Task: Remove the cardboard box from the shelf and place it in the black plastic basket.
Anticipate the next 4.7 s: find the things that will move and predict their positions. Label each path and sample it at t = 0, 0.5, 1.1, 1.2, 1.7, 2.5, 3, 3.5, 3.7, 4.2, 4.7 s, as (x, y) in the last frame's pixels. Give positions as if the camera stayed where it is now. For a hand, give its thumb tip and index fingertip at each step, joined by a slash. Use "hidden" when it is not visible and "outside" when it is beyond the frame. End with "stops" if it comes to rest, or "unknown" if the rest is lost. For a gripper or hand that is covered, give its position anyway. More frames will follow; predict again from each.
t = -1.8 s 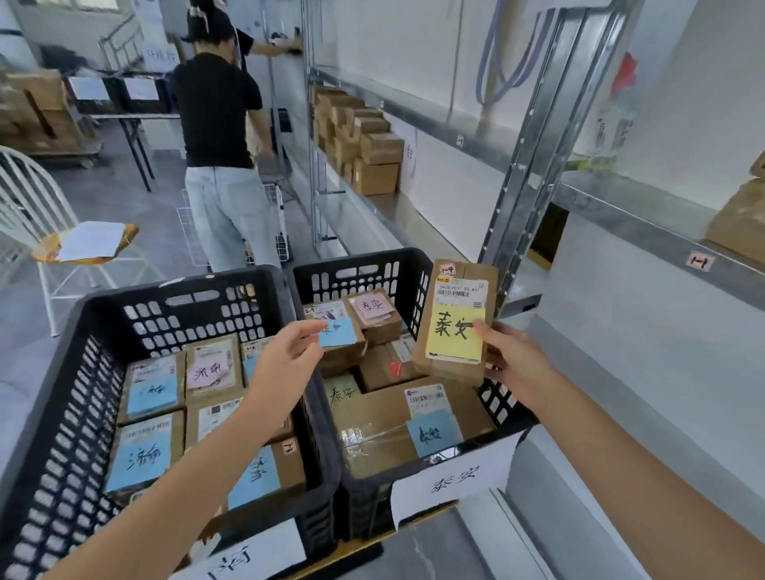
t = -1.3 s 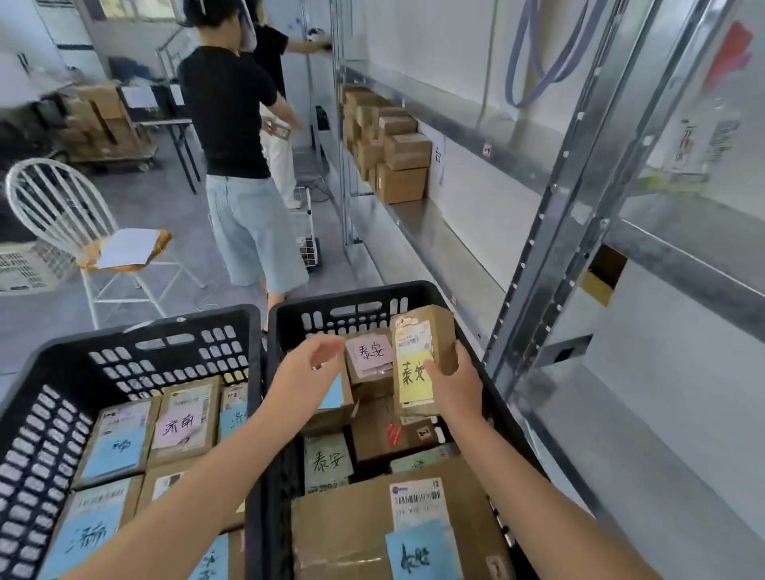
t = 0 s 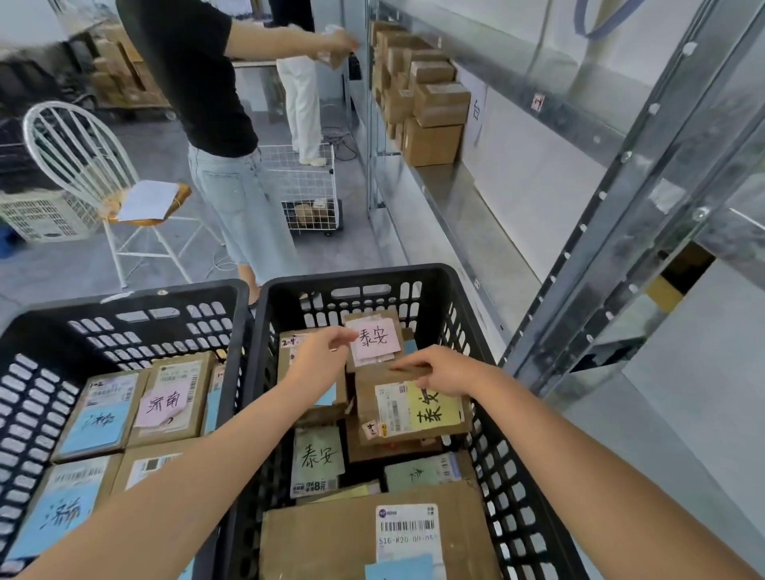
small cardboard box with yellow note: (412, 404) (394, 412) (404, 409) stops
left hand: (341, 343)/(357, 331) (352, 353)/(366, 337) (347, 365)/(359, 341) (352, 373)/(364, 344) (449, 529)/(480, 452) unknown
right hand: (414, 384)/(385, 363) (415, 452)/(397, 368) (416, 399)/(427, 342) (427, 394)/(437, 340) outside/(639, 523) unknown

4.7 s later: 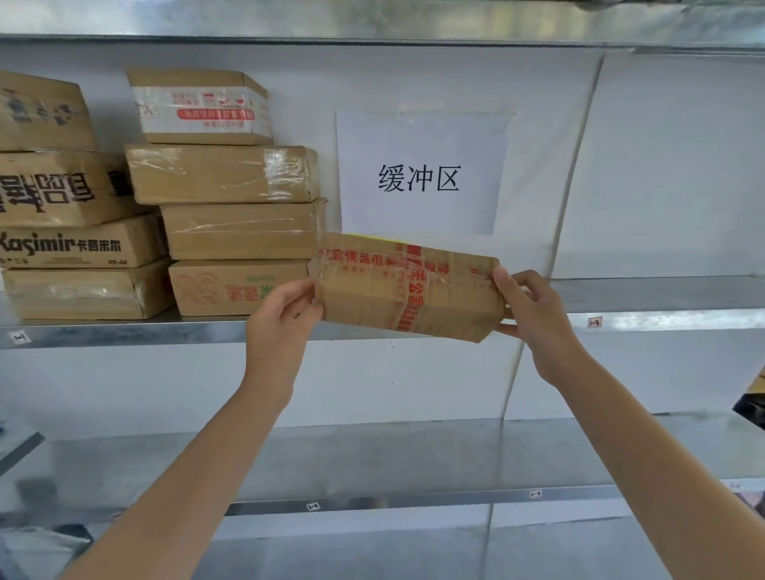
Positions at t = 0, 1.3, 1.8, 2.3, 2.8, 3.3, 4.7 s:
cardboard box with red-printed tape and yellow note: (409, 287) (380, 329) (382, 320) (159, 407) outside outside outside
left hand: (319, 303)/(321, 280) (324, 360)/(303, 325) (330, 367)/(319, 348) (70, 449)/(68, 412) outside outside outside
right hand: (499, 265)/(496, 287) (443, 290)/(442, 292) (380, 335)/(388, 324) (169, 442)/(188, 395) outside outside outside

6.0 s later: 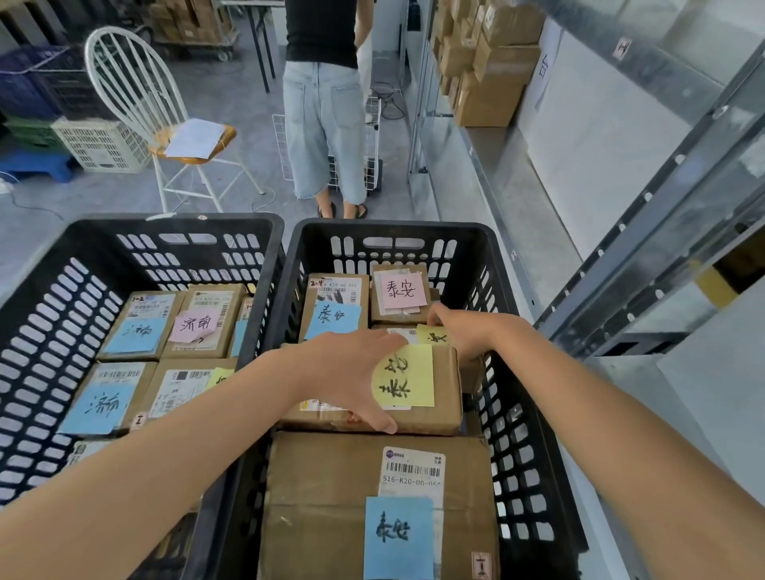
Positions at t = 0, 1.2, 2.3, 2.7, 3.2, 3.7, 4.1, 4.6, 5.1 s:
small cardboard box with yellow note: (428, 338) (451, 311) (470, 265) (417, 310) (421, 330) (422, 335) stops
left hand: (396, 426)/(410, 337) (395, 428)/(413, 332) (397, 332)/(405, 287) (390, 305)/(391, 280) (376, 290)/(397, 288) (371, 305)/(405, 288) (376, 311)/(408, 291) (378, 318)/(399, 288) (379, 313)/(394, 289)
right hand: (441, 371)/(430, 325) (439, 315)/(421, 280) (483, 293)/(493, 231) (447, 348)/(436, 268) (448, 368)/(436, 285) (451, 372)/(434, 293) (454, 371)/(437, 293) (440, 369)/(425, 292) (444, 369)/(417, 299)

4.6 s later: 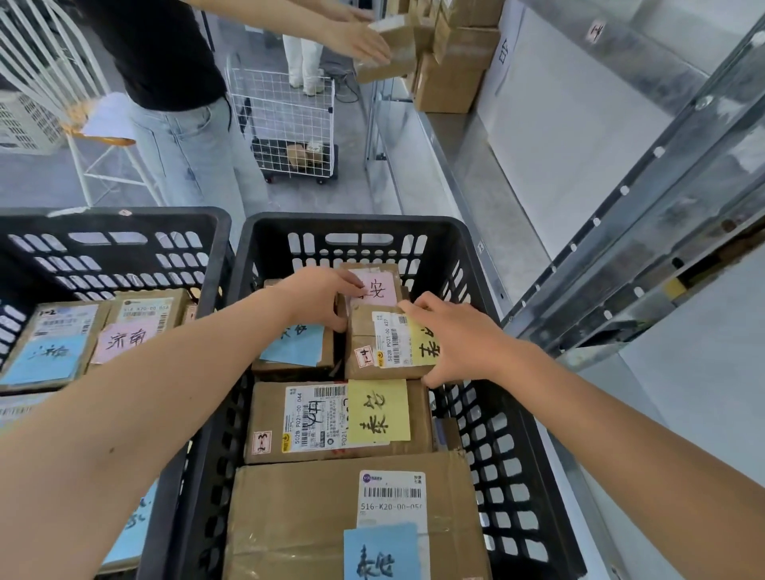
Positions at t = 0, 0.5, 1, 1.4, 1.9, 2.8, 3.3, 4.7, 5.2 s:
small cardboard box with yellow note: (398, 342) (400, 343) (404, 344) (405, 343) (405, 344) (394, 350) (390, 352) (388, 380) (388, 380)
left hand: (345, 323)/(367, 288) (347, 317)/(362, 290) (344, 316)/(362, 293) (342, 317)/(362, 295) (358, 319)/(364, 293) (377, 343)/(368, 301) (380, 336)/(383, 283) (393, 460)/(433, 327) unknown
right hand: (417, 378)/(397, 294) (421, 378)/(388, 301) (411, 381)/(379, 305) (410, 380)/(377, 303) (393, 386)/(381, 318) (402, 373)/(395, 303) (398, 372)/(412, 315) outside/(674, 445) unknown

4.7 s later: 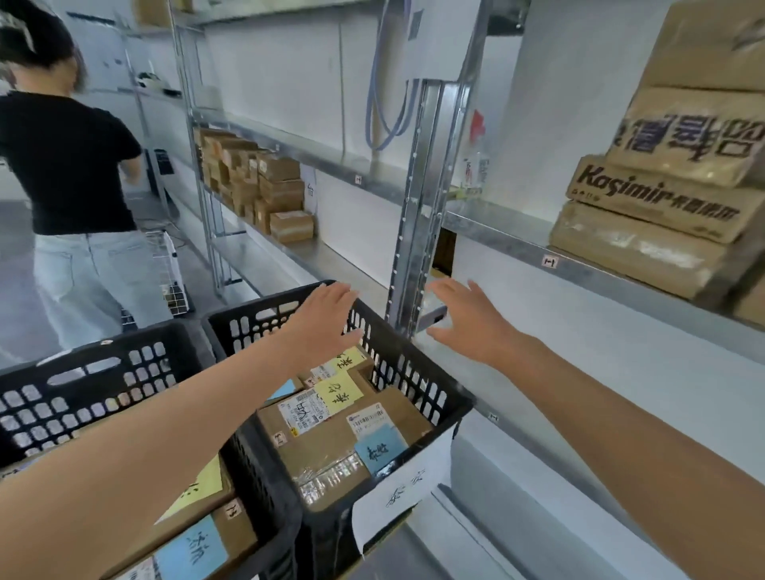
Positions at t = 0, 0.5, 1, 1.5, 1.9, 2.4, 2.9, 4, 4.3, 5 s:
left hand: (365, 323)/(358, 281) (606, 276)/(599, 218) outside outside outside outside outside unknown
right hand: (426, 323)/(426, 277) (664, 294)/(685, 238) outside outside outside outside outside outside outside outside

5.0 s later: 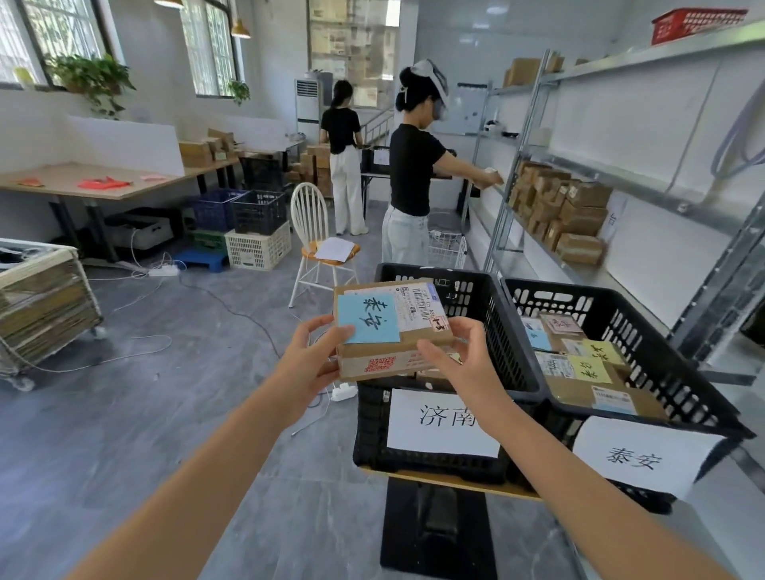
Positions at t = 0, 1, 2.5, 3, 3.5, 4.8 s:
cardboard box with white tape and blue note: (392, 326) (626, 270) (563, 289) (580, 272) stops
left hand: (353, 329)/(340, 320) (610, 300)/(560, 287) (546, 302)/(524, 289) (573, 279)/(572, 263) outside outside
right hand: (420, 344)/(440, 325) (608, 288)/(600, 296) (563, 285)/(551, 308) (629, 291)/(632, 280) outside unknown

